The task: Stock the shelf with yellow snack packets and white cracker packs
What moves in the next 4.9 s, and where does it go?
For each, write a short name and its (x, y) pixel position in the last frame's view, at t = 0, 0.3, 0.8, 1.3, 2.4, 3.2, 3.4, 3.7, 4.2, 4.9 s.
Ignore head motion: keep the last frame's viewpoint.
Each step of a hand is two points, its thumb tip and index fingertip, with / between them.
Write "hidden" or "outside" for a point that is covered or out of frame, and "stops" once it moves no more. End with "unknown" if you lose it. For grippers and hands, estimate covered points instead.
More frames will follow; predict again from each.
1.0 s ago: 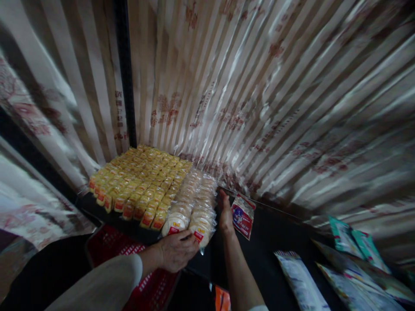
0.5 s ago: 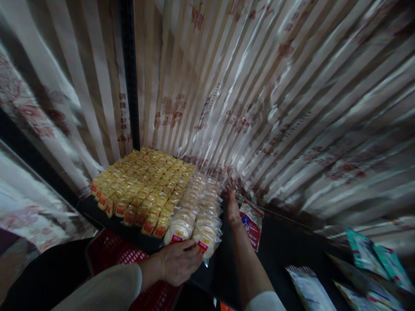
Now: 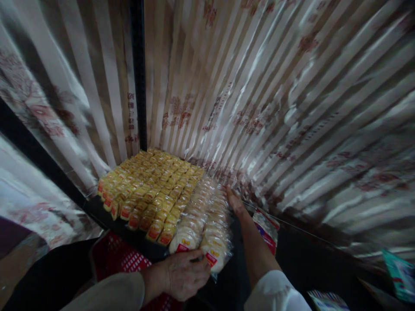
row of white cracker packs: (195, 214) (195, 214) (192, 215) (191, 212) (192, 215) (188, 215) (186, 215) (183, 217) (186, 222) (200, 222)
left hand: (201, 290)/(208, 277) (199, 288)/(207, 277) (198, 287)/(204, 280) (183, 282)/(194, 267) (183, 290)/(198, 275) (182, 290)/(198, 270) (182, 288)/(198, 270) (182, 288)/(198, 270) (182, 296)/(198, 277) (202, 251)/(214, 244)

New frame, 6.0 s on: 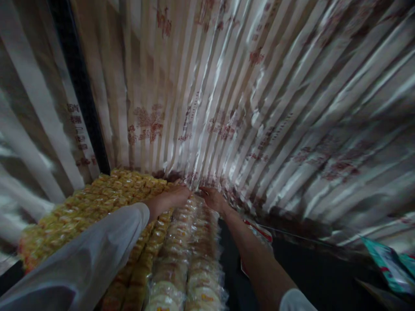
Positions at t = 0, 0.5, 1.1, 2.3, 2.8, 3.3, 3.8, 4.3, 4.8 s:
row of white cracker packs: (176, 251) (176, 243) (175, 245) (174, 245) (176, 243) (175, 247) (173, 250) (172, 251) (171, 257)
right hand: (203, 193)/(197, 190) (195, 194)/(193, 197) (193, 196)/(193, 194) (194, 195)/(194, 195) (193, 196)/(195, 200) (192, 197)/(194, 196) (194, 203)/(195, 203) (195, 202)/(195, 200) (193, 206)/(190, 207)

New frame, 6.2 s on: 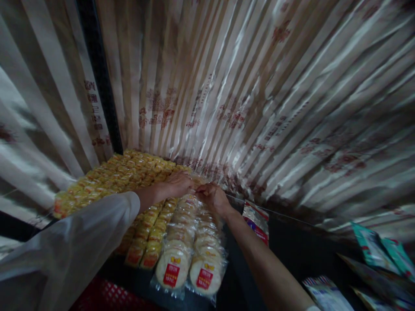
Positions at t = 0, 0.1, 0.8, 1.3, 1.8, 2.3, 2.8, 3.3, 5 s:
left hand: (189, 188)/(187, 191) (190, 186)/(190, 189) (188, 196)/(185, 198) (187, 193)/(187, 195) (187, 194)/(186, 196) (184, 200)/(183, 202) (185, 200)/(186, 201) (184, 204)/(183, 206) (183, 213)/(182, 211)
right hand: (198, 194)/(195, 195) (199, 193)/(196, 193) (199, 199)/(197, 200) (195, 205)/(192, 206) (190, 208)/(190, 209) (195, 204)/(194, 203) (191, 214)/(189, 215) (193, 210)/(192, 212) (189, 224)/(187, 224)

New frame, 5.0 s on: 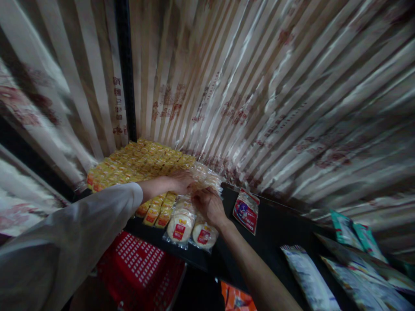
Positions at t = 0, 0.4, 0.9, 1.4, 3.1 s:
left hand: (190, 190)/(190, 189) (190, 196)/(189, 194) (188, 194)/(188, 192) (187, 200)/(186, 195) (182, 247)/(188, 239)
right hand: (195, 198)/(193, 199) (194, 198)/(195, 199) (190, 204)/(190, 203) (190, 207)/(191, 206) (200, 209)/(197, 209)

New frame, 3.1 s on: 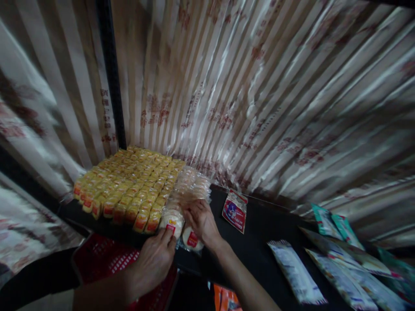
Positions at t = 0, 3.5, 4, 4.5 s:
row of white cracker packs: (178, 199) (174, 208) stops
left hand: (171, 249)/(177, 241) (202, 179)/(202, 180) (202, 176)/(203, 178) (201, 179)/(201, 181)

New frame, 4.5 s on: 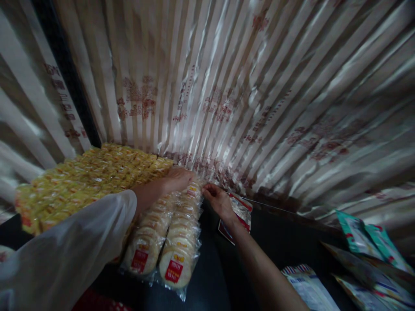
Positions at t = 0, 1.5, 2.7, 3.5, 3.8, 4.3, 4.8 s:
left hand: (190, 182)/(190, 184) (185, 184)/(187, 185) (191, 197)/(187, 194) (188, 199)/(185, 197) (188, 199)/(185, 198) (190, 205)/(187, 200) (190, 207)/(187, 200)
right hand: (203, 189)/(204, 191) (199, 202)/(200, 206) (197, 204)/(196, 209) (195, 214)/(201, 219) (193, 213)/(197, 214) (196, 210)/(199, 214) (193, 216)/(195, 221)

